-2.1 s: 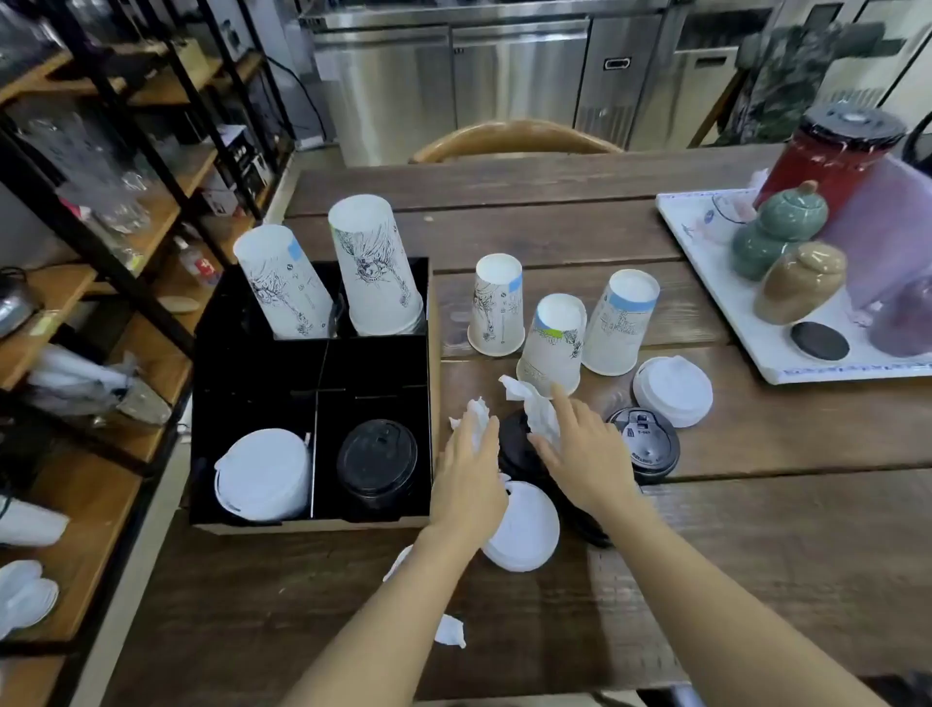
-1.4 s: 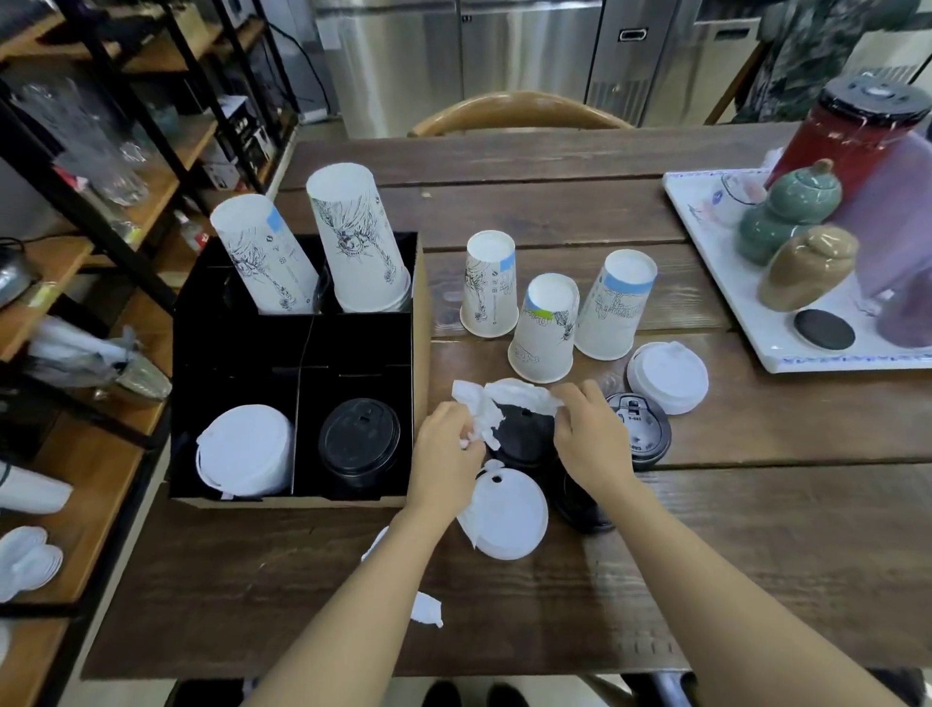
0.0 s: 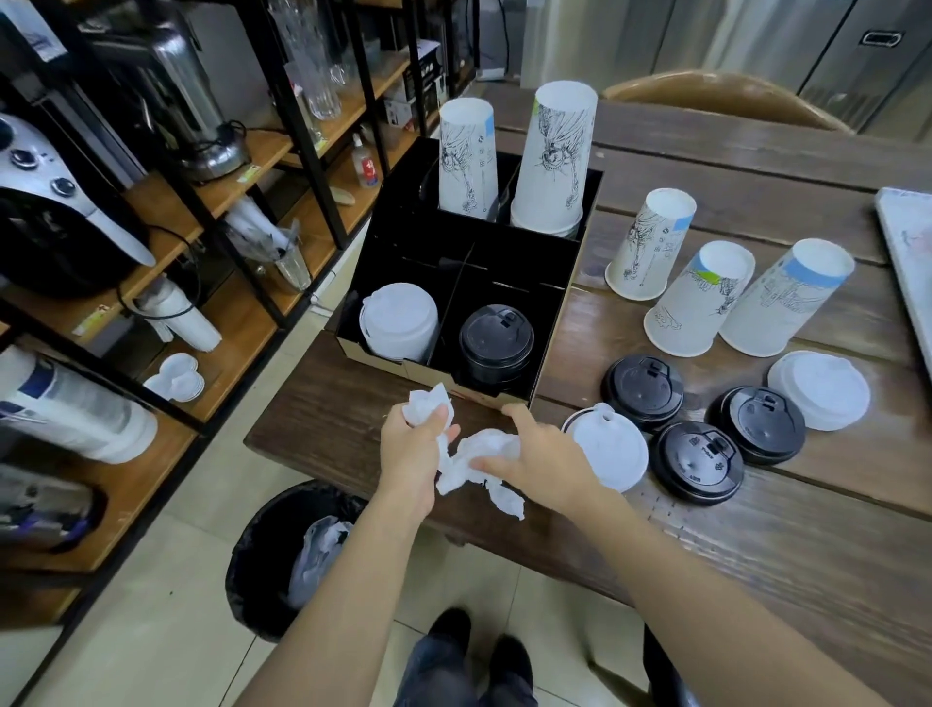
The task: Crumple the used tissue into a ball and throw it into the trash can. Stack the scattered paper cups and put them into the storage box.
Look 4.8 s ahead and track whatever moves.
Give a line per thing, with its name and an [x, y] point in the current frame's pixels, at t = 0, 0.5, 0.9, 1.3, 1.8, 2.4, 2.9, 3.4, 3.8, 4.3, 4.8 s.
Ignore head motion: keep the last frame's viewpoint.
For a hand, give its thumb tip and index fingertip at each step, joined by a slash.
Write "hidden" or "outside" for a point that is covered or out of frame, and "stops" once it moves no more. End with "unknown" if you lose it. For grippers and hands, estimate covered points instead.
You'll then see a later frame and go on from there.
crumpled white tissue: [427, 410] [382, 460] [225, 473] [66, 556] [249, 564] [238, 592] [238, 592] hidden hidden hidden hidden
crumpled white tissue: [488, 449] [462, 455] [371, 436] [234, 498] [305, 548] [312, 566] [312, 566] hidden hidden hidden hidden
white tissue strip: [495, 490] [450, 490] [345, 459] [221, 512] [311, 564] hidden hidden hidden hidden hidden hidden
left hand: [444, 409]/[434, 402] [411, 439]/[399, 437] [305, 442]/[308, 441] [163, 536]/[166, 555] [279, 575]/[273, 561] [269, 573]/[257, 553] [58, 485]/[58, 462] [160, 285]/[159, 245] [514, 253]/[498, 200] [712, 258]/[688, 215] [736, 287]/[707, 237]
right hand: [472, 453]/[501, 408] [481, 457]/[483, 442] [393, 447]/[404, 441] [255, 507]/[268, 508] [319, 555]/[325, 546] [290, 561]/[284, 526] [61, 494]/[71, 416] [218, 305]/[257, 214] [551, 275]/[607, 188] [733, 273]/[791, 203] [708, 289]/[758, 230]

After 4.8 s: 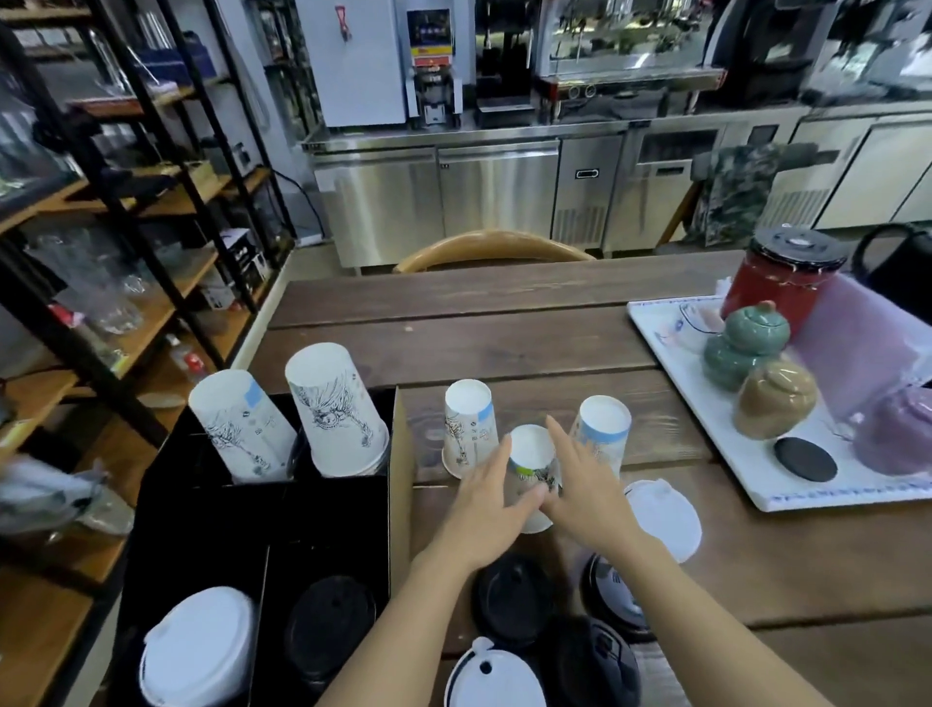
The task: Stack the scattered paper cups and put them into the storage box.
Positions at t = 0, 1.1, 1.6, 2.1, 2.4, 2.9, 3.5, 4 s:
paper cup with green mark: [532, 471] [620, 374] [595, 441] [598, 384] [529, 321] [481, 428] [482, 426] [468, 259]
left hand: [547, 483]/[508, 428] [622, 376]/[616, 323] [596, 412]/[575, 381] [598, 362]/[587, 356] [510, 278]/[514, 293] [454, 378]/[470, 404] [455, 411]/[476, 423] [426, 269]/[426, 260]
right hand: [527, 482]/[545, 411] [601, 380]/[640, 337] [591, 458]/[615, 394] [578, 409]/[600, 352] [503, 349]/[536, 294] [485, 460]/[486, 397] [471, 466]/[487, 406] [452, 335]/[481, 252]

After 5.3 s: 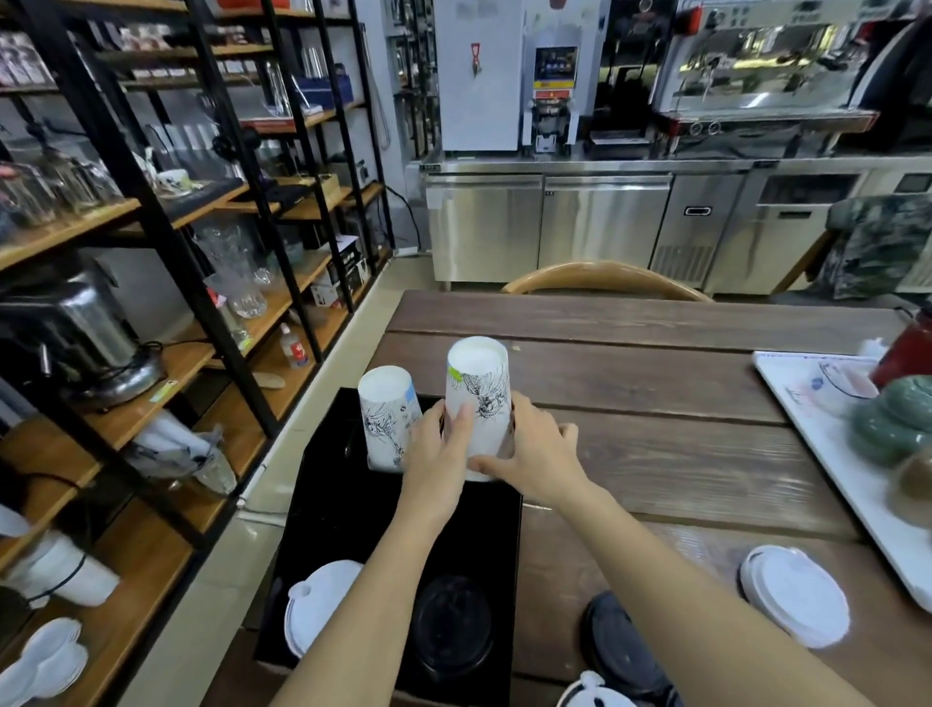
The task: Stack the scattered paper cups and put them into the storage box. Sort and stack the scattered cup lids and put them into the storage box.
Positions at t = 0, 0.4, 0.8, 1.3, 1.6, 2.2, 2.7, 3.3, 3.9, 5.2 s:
black cup lid: [623, 641] [623, 641] [624, 624] [642, 617] [713, 673] outside outside [771, 656] [753, 636] [453, 576]
left hand: [477, 399]/[482, 409] [610, 557]/[598, 492] [620, 647]/[586, 574] [630, 620]/[622, 577] [698, 656]/[686, 634] [707, 704]/[680, 675] outside [766, 647]/[724, 616] [768, 639]/[743, 621] [431, 571]/[426, 566]
right hand: [469, 456]/[499, 404] [590, 536]/[638, 483] [616, 630]/[644, 606] [647, 603]/[661, 571] [717, 637]/[727, 623] [728, 706]/outside [733, 704]/[755, 702] [784, 634]/[784, 619] [757, 611]/[763, 612] [451, 555]/[469, 553]

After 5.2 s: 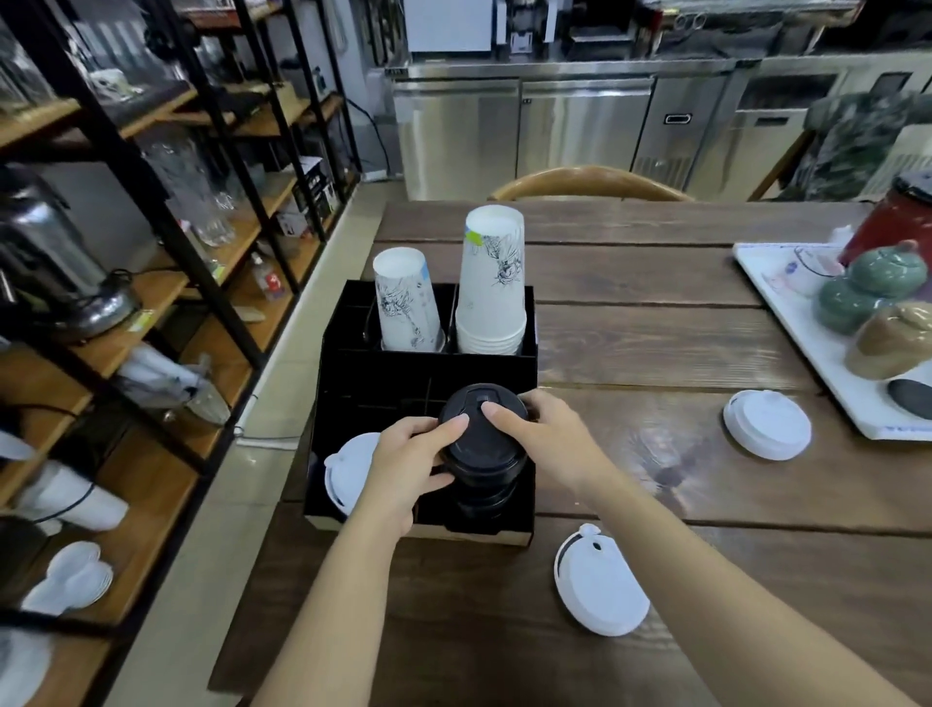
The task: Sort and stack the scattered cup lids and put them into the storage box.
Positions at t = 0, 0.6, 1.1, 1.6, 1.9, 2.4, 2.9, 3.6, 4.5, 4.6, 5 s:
black cup lid: [484, 424] [474, 451] stops
white cup lid: [767, 424] [767, 424] [767, 424] [767, 424] [769, 414] [761, 423] [743, 424] [640, 503] [600, 570] [600, 571] [596, 579]
left hand: [466, 417]/[457, 421] [457, 441]/[448, 443] [462, 421]/[446, 414] [667, 387]/[637, 345] [757, 414]/[709, 374] [761, 418]/[749, 408] [742, 416]/[725, 409] [623, 499]/[626, 493] [590, 568]/[574, 559] [592, 566]/[573, 559] [585, 572]/[571, 569]
right hand: [485, 401]/[496, 407] [474, 435]/[492, 432] [487, 420]/[499, 388] [673, 403]/[687, 384] [748, 420]/[794, 394] [780, 419]/[790, 407] [784, 411]/[794, 411] [680, 502]/[679, 501] [630, 548]/[625, 570] [631, 551]/[636, 582] [625, 546]/[603, 549]

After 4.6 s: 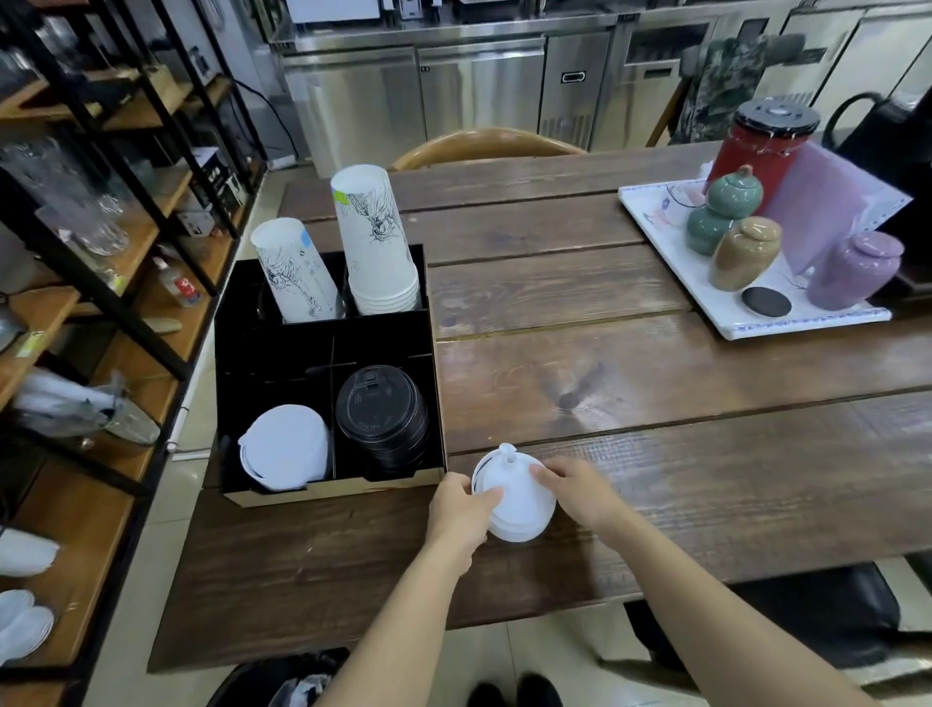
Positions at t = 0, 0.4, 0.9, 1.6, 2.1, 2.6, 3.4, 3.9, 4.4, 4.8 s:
white cup lid: [513, 491] [510, 499] [509, 504] [502, 419] [342, 394] [245, 409] [277, 426] [281, 424] [270, 424] [268, 422]
left hand: [499, 486]/[483, 484] [494, 492]/[484, 493] [505, 516]/[489, 496] [495, 431]/[485, 418] [304, 398]/[303, 398] [204, 417]/[195, 424] [248, 434]/[235, 443] [249, 427]/[246, 442] [224, 400]/[214, 406] [288, 273]/[272, 258]
right hand: [532, 466]/[537, 491] [525, 463]/[510, 471] [497, 493]/[496, 467] [495, 407]/[499, 371] [367, 370]/[362, 356] [261, 381]/[251, 383] [271, 397]/[290, 397] [277, 390]/[287, 388] [288, 344]/[287, 341] [383, 247]/[406, 221]

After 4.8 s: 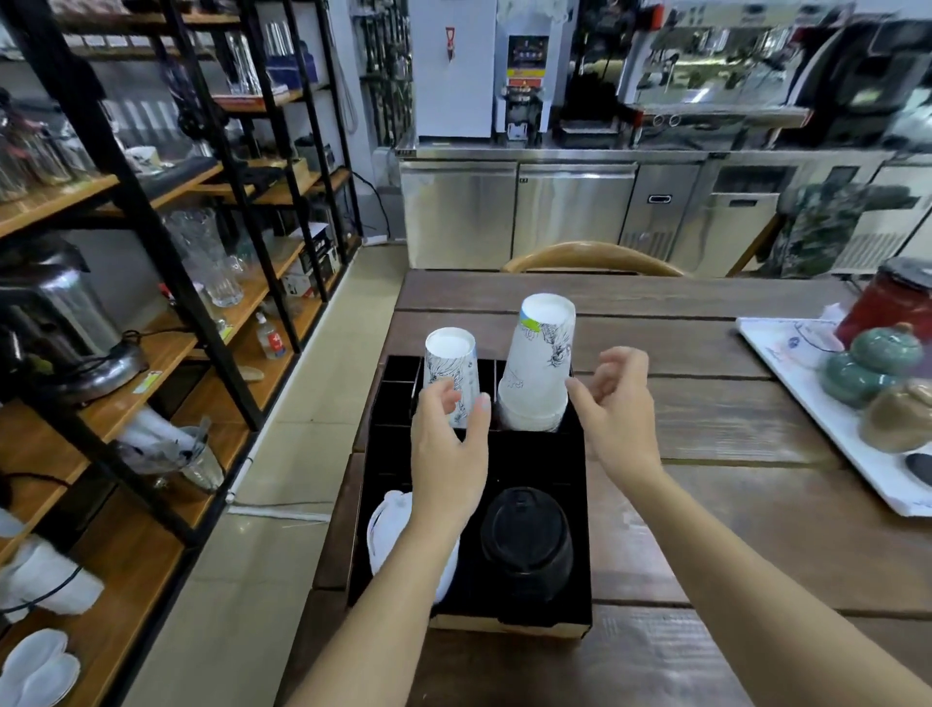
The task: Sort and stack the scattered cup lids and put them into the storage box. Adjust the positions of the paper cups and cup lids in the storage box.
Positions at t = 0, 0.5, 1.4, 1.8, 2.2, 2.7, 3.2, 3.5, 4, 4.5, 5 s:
left hand: [482, 396]/[461, 375] [551, 329]/[518, 309] [451, 347]/[431, 342] [428, 334]/[436, 331] [443, 352]/[453, 344] [477, 421]/[480, 412] [523, 498]/[509, 478] [530, 506]/[515, 493] [527, 508]/[516, 495] [462, 478]/[456, 457] [358, 532]/[371, 533]
right hand: [566, 378]/[593, 356] [534, 407]/[562, 321] [509, 398]/[500, 369] [448, 413]/[478, 346] [449, 410]/[449, 362] [511, 424]/[511, 416] [539, 501]/[549, 494] [556, 503]/[561, 508] [557, 499]/[564, 496] [526, 475]/[527, 461] [419, 511]/[428, 475]

